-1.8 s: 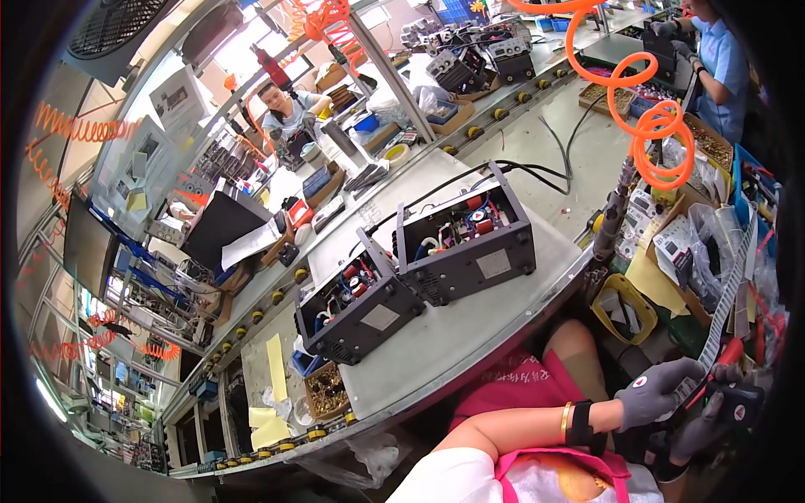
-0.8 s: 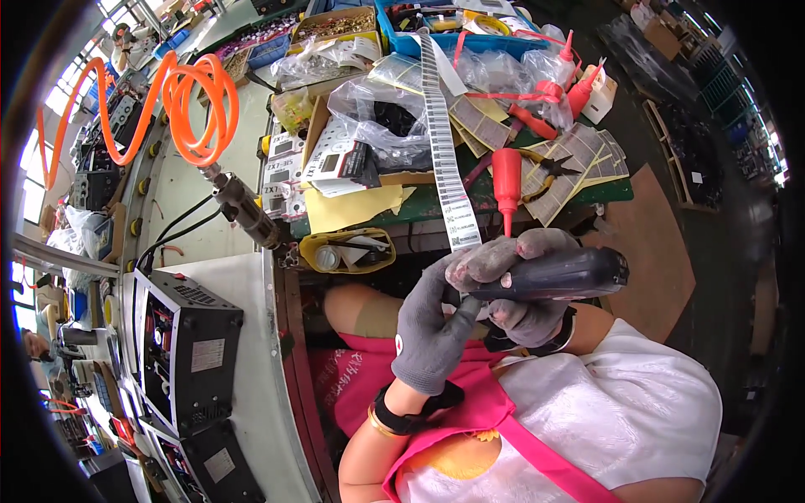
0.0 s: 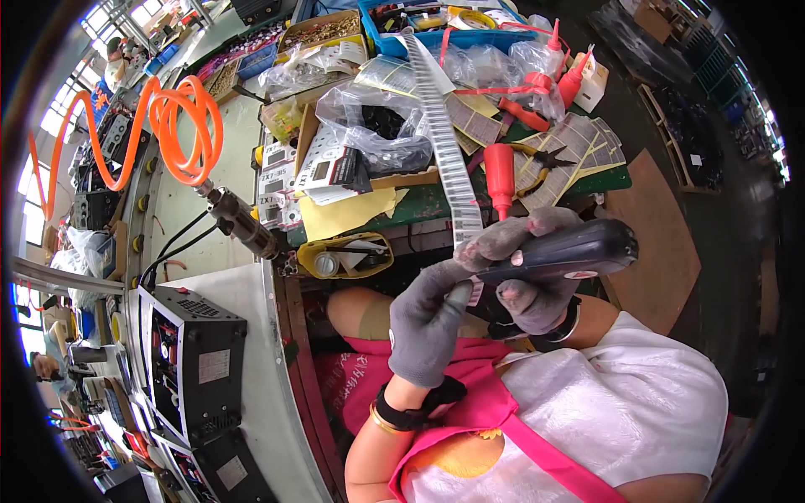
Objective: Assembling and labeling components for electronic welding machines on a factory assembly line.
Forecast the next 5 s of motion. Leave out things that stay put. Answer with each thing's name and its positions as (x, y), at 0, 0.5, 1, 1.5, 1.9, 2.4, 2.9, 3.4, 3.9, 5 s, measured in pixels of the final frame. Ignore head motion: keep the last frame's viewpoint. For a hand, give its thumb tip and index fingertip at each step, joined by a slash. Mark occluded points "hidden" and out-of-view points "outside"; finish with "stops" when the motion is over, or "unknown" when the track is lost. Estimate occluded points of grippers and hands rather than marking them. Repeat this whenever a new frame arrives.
long barcode label strip: (452, 170) (444, 170) (440, 178) (435, 170) (439, 157) (441, 166) (446, 167) (439, 168) (429, 156) (432, 170)
black handheld barcode scanner: (566, 254) (576, 242) (566, 240) (557, 244) (535, 249) (537, 255) (547, 257) (519, 174) (471, 213) (523, 167)
left hand: (465, 296)/(461, 263) (466, 288)/(459, 242) (467, 289)/(461, 242) (460, 290)/(450, 243) (470, 293)/(449, 247) (463, 288)/(452, 246) (479, 296)/(457, 259) (466, 290)/(452, 247) (464, 281)/(443, 237) (458, 296)/(404, 238)
right hand: (499, 296)/(534, 220) (518, 276)/(551, 204) (518, 279)/(551, 196) (493, 283)/(521, 212) (480, 292)/(482, 234) (477, 292)/(503, 218) (491, 289)/(486, 268) (509, 204)/(542, 139) (461, 273)/(463, 256) (504, 209)/(504, 188)

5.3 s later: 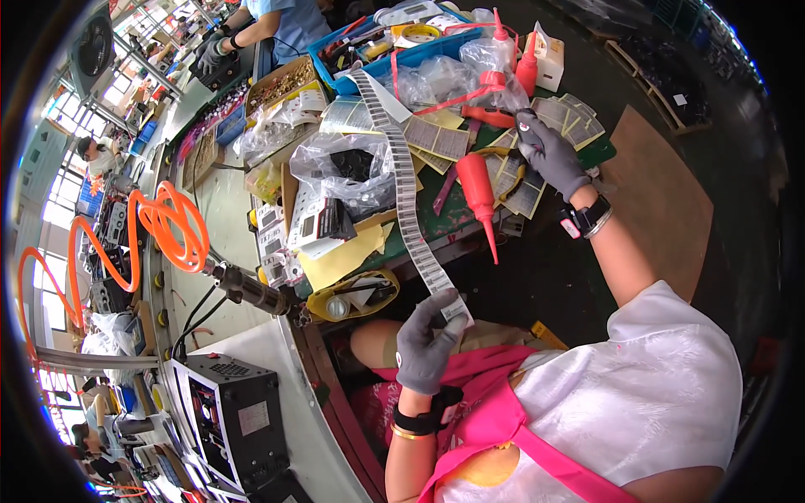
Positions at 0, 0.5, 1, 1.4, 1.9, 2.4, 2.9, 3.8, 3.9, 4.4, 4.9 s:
long barcode label strip: (406, 201) (408, 198) (412, 200) (416, 199) (415, 200) (431, 202) (433, 217) (440, 223) stops
black handheld barcode scanner: (531, 130) (546, 141) stops
open black welding machine: (277, 494) (277, 494) (277, 494) (277, 494) (277, 494) (277, 494) (277, 494) outside outside outside outside
left hand: (459, 322)/(448, 290) (458, 316)/(438, 290) (454, 317)/(437, 301) (455, 318)/(434, 295) (455, 314)/(437, 295) (452, 321)/(413, 284) (410, 368)/(374, 342) outside outside outside outside
right hand: (526, 145)/(522, 117) (477, 285)/(465, 265) (465, 316)/(460, 299) (463, 320)/(453, 303) (461, 318)/(442, 305) (456, 314)/(440, 314) (416, 337)/(398, 315) (366, 419)/(335, 410) (375, 407)/(345, 393) (321, 478)/(315, 473) outside

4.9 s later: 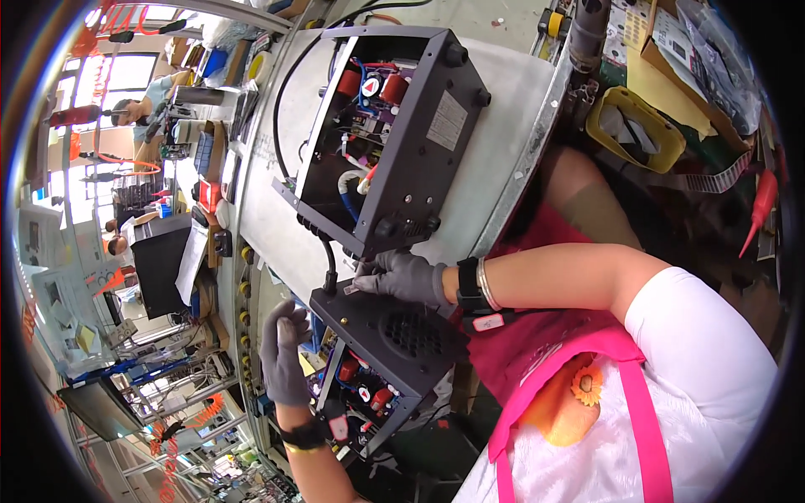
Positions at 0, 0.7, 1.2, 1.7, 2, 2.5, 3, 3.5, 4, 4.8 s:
open black welding machine: (387, 136) (387, 136) (387, 136) (387, 136) (387, 136) (388, 141) (399, 163) (383, 179) (380, 183) (378, 188)
left hand: (281, 321)/(291, 303) (312, 307)/(319, 281) (314, 313)/(324, 276) (335, 303)/(341, 291) (302, 283)/(304, 265) (423, 118)/(385, 106) (414, 265)/(371, 235) (391, 281)/(361, 257) (389, 283)/(365, 258) (380, 287)/(363, 257)
right hand: (353, 284)/(362, 280) (345, 287)/(339, 269) (346, 287)/(344, 270) (346, 290)/(346, 274) (387, 296)/(379, 277) (523, 243)/(514, 215) (518, 98)/(503, 84) (402, 88)/(393, 79) (384, 93)/(374, 85) (384, 100)/(374, 88)

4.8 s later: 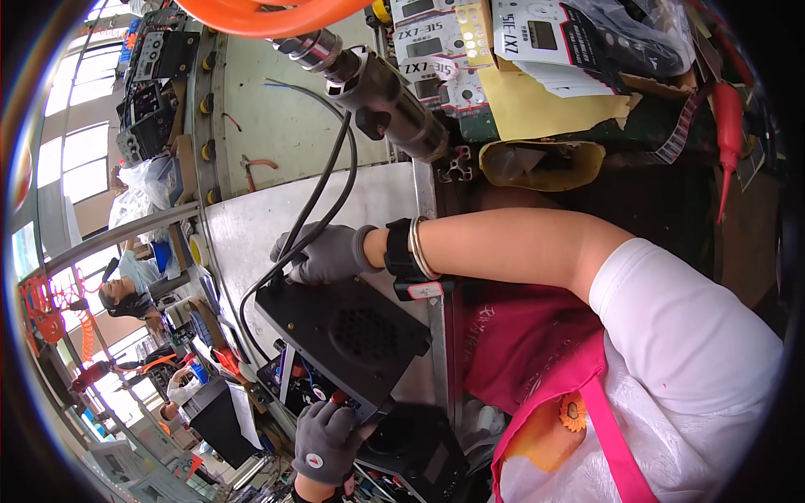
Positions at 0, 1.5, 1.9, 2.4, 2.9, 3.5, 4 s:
open black welding machine: (409, 453) (409, 453) (409, 453) (412, 428) (355, 400) (295, 377) (283, 398)
open black welding machine: (340, 346) (332, 324) (309, 353) (319, 315) (322, 296) (321, 285) (351, 320)
left hand: (375, 430)/(350, 422) (369, 409)/(342, 406) (333, 481)/(309, 471) (412, 478)/(382, 480) (361, 447)/(344, 447) (298, 420)/(290, 418) (308, 434)/(288, 447)
right hand: (298, 278)/(286, 264) (336, 285)/(312, 265) (336, 373)/(297, 363) (285, 297)/(261, 292) (267, 253)/(224, 262) (255, 252)/(249, 242) (304, 266)/(271, 264)

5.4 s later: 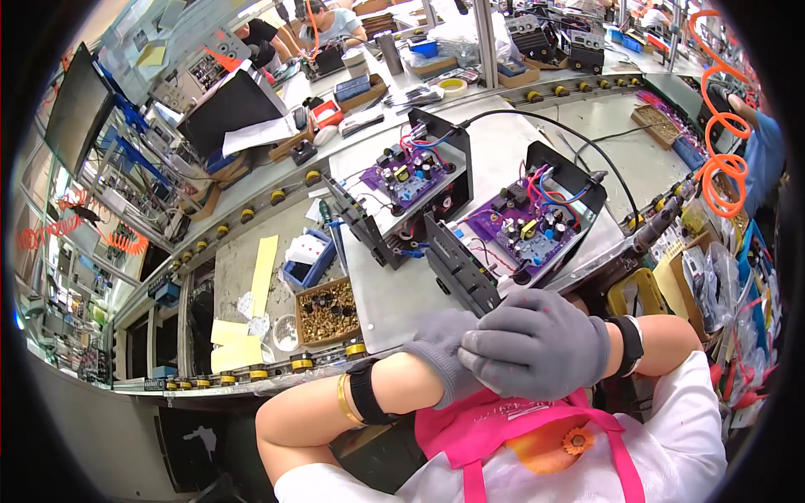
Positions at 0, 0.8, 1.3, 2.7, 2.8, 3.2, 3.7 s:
white sheet of red triangle stickers: hidden hidden (297, 255) (349, 212) (341, 232) (359, 219) (358, 217)
left hand: (497, 360)/(478, 357) (351, 342)/(351, 335) (299, 255)/(289, 251) (369, 236)/(346, 182) (375, 239)/(342, 186) (376, 239)/(362, 205) (378, 225)/(364, 204)
right hand: (486, 361)/(475, 351) (528, 211)/(520, 209) (536, 185)/(512, 166) (373, 222)/(357, 209) (378, 220)/(365, 223) (386, 198)/(375, 196) (390, 216)/(386, 205)

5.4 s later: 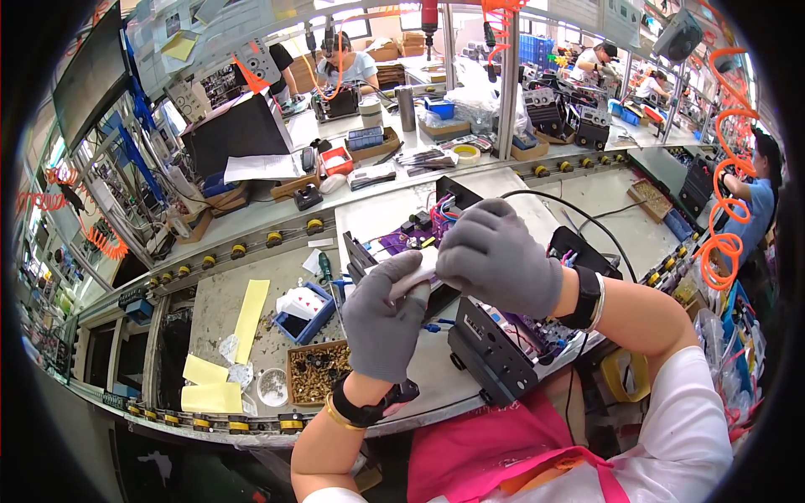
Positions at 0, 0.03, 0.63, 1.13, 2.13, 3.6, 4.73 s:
open black welding machine: (413, 239) (413, 239) (413, 239) (413, 239) (420, 254) (475, 263) (475, 263)
open black welding machine: (528, 324) (528, 324) (528, 324) (528, 324) (528, 313) (475, 358) (520, 355)
white sheet of red triangle stickers: (415, 275) (415, 275) (384, 252) (288, 305) (302, 301) stops
left hand: (423, 284)/(414, 261) (422, 283)/(412, 260) (387, 251)/(383, 226) (282, 310)/(265, 298) (330, 241)/(342, 242) (361, 280)/(354, 270) (277, 379)/(270, 370)
right hand: (446, 276)/(447, 261) (445, 275)/(447, 260) (424, 246)/(412, 239) (426, 220)/(425, 214) (578, 261)/(591, 262) (571, 378)/(575, 365) (690, 293)/(694, 283)

